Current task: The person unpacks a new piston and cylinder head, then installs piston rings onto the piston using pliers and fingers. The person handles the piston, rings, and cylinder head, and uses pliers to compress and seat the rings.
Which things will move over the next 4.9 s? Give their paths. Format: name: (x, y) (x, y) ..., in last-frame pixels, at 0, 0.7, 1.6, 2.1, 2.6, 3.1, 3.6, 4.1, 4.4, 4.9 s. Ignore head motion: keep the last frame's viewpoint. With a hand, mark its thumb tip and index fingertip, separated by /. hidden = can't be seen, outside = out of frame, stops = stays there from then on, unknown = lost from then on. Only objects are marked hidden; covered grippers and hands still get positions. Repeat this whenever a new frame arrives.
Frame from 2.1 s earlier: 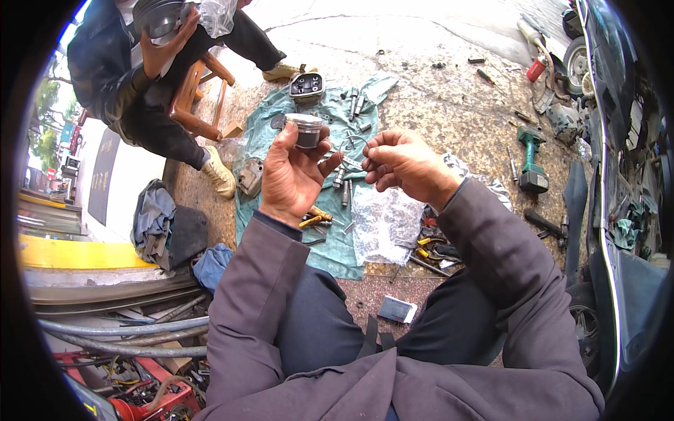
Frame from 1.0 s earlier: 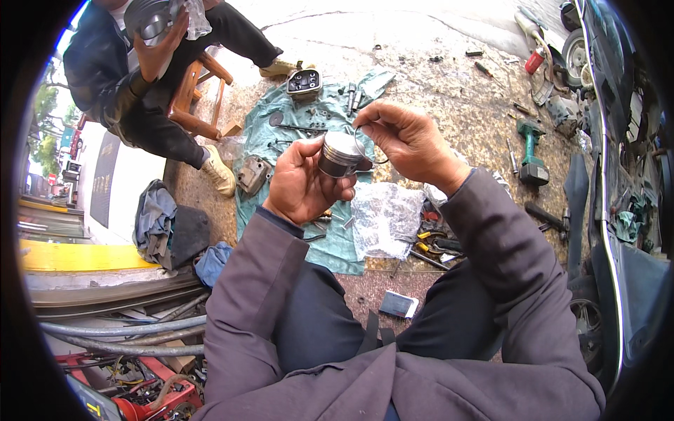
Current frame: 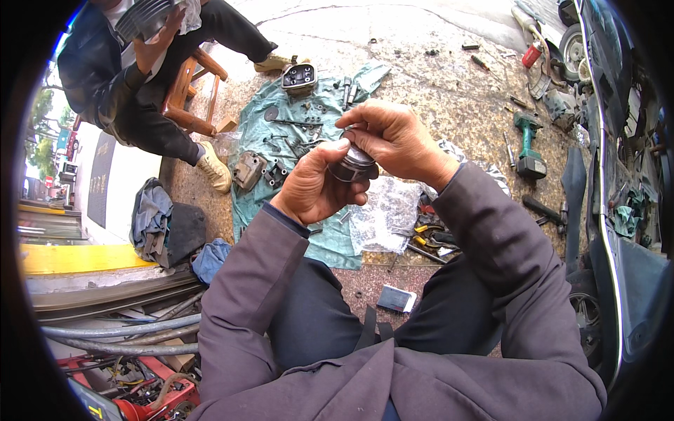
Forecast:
metal piston: (353, 162) (329, 142) (320, 150) (327, 146) (325, 143) (301, 178) (333, 242) (320, 240) stops
thin piston ring: (357, 148) (333, 134) hidden hidden hidden hidden hidden hidden hidden hidden
steel piston pin: (345, 216) (345, 216) (345, 216) (345, 216) (345, 216) (345, 216) (339, 209) (331, 202) (299, 154) (298, 129)
left hand: (336, 138)/(370, 151) (317, 136)/(343, 127) (300, 130)/(321, 139) (309, 125)/(329, 134) (317, 131)/(328, 126) (300, 182)/(309, 169) (336, 244)/(333, 234) (319, 230)/(312, 222) (293, 165)/(294, 161) (294, 141)/(292, 133)
right hand: (347, 136)/(340, 127) (350, 154)/(342, 116) (334, 167)/(331, 135) (334, 166)/(336, 127) (326, 161)/(331, 118) (367, 176)/(369, 169) (348, 219)/(348, 217) (335, 205)/(335, 199) (300, 166)/(298, 157) (303, 124)/(302, 129)

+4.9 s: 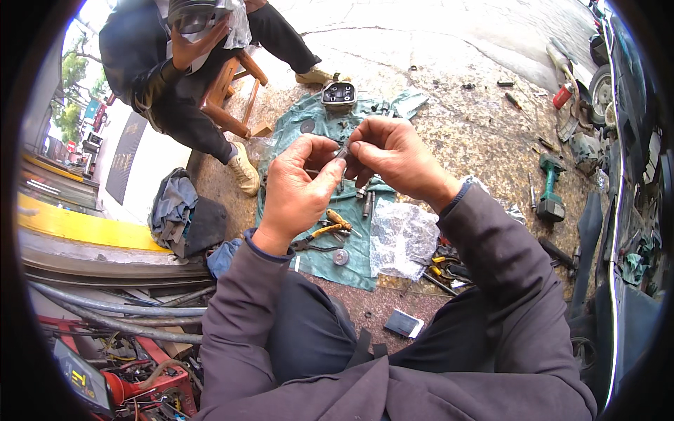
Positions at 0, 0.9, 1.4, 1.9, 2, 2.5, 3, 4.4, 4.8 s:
steel piston pin: (343, 152) hidden hidden (340, 146) (344, 147) (334, 150) (323, 152) (345, 143) (338, 154)
left hand: (338, 162)/(337, 155) (354, 168)/(348, 164) (348, 160)/(348, 160) (330, 142)/(333, 141) (337, 147)/(340, 145) (343, 151)/(348, 151) (306, 137)/(308, 136) (347, 153)/(349, 154) (316, 147)/(320, 146)
right hand: (348, 148)/(346, 152) (364, 162)/(365, 160) (362, 148)/(362, 157) (357, 151)/(355, 148) (353, 151)/(351, 147) (363, 151)/(367, 151) (371, 175)/(372, 172) (354, 153)/(356, 150) (361, 154)/(366, 156)

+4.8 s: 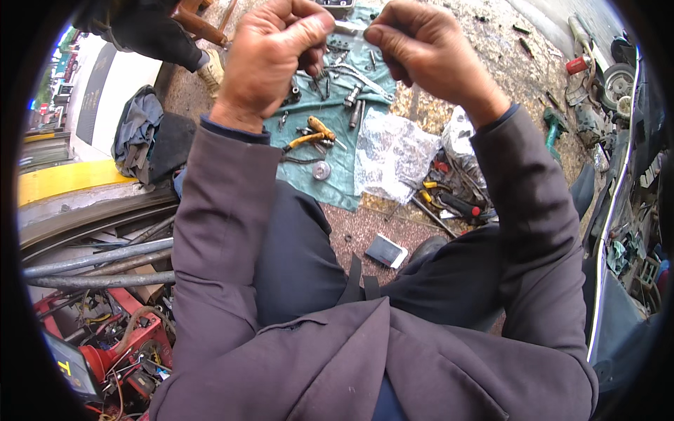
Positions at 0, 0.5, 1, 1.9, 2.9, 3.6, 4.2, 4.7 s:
metal piston: (321, 169) (321, 169) (322, 172) (326, 159) (356, 45) (378, 77) (382, 86) (385, 91)
steel piston pin: (345, 28) (359, 45) (372, 71) (389, 84) (428, 36) (398, 62) (392, 75) (393, 79)
left hand: (314, 19)/(319, 20) (332, 44)/(342, 37) (319, 172)/(306, 166) (326, 156)/(325, 153) (342, 44)/(347, 26) (385, 85)/(384, 51) (392, 94)/(386, 71) (391, 99)/(383, 79)
right hand: (372, 38)/(377, 43) (359, 53)/(356, 59) (380, 78)/(378, 80) (396, 92)/(398, 89) (438, 50)/(441, 46) (418, 73)/(427, 67) (412, 83)/(410, 71) (414, 90)/(415, 80)

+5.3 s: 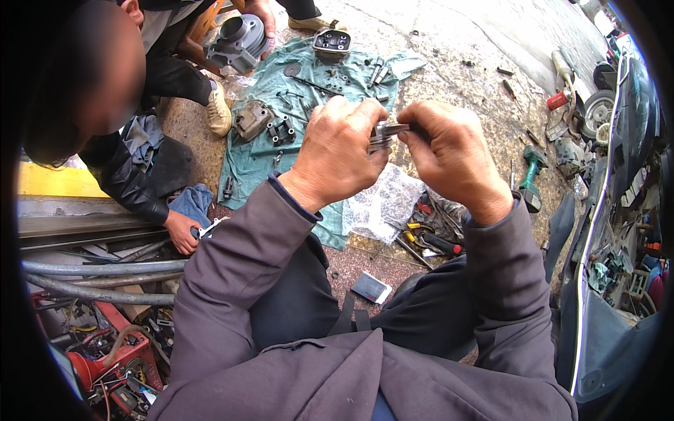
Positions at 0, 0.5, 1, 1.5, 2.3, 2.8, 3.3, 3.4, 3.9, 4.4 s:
metal piston: (378, 137) (378, 130) (382, 132) (386, 136) (392, 142) (395, 146) (403, 112) (398, 114) (419, 135) (435, 153)
steel piston pin: (393, 128) (398, 123) (400, 125) (402, 129) (425, 131) (403, 139) (426, 138) (431, 137) (455, 136) hidden
left hand: (382, 144)/(382, 121) (383, 142)/(382, 116) (385, 144)/(385, 118) (386, 148)/(385, 121) (405, 154)/(397, 129) (394, 155)/(392, 131) (401, 86)/(388, 100) (394, 76)/(386, 102) (407, 84)/(413, 107) (422, 97)/(418, 116)
right hand: (406, 135)/(409, 127) (410, 129)/(410, 122) (411, 130)/(408, 123) (409, 133)/(411, 127) (426, 120)/(444, 139) (407, 128)/(424, 144) (440, 98)/(441, 132) (442, 98)/(436, 128) (461, 85)/(416, 104) (464, 105)/(433, 100)

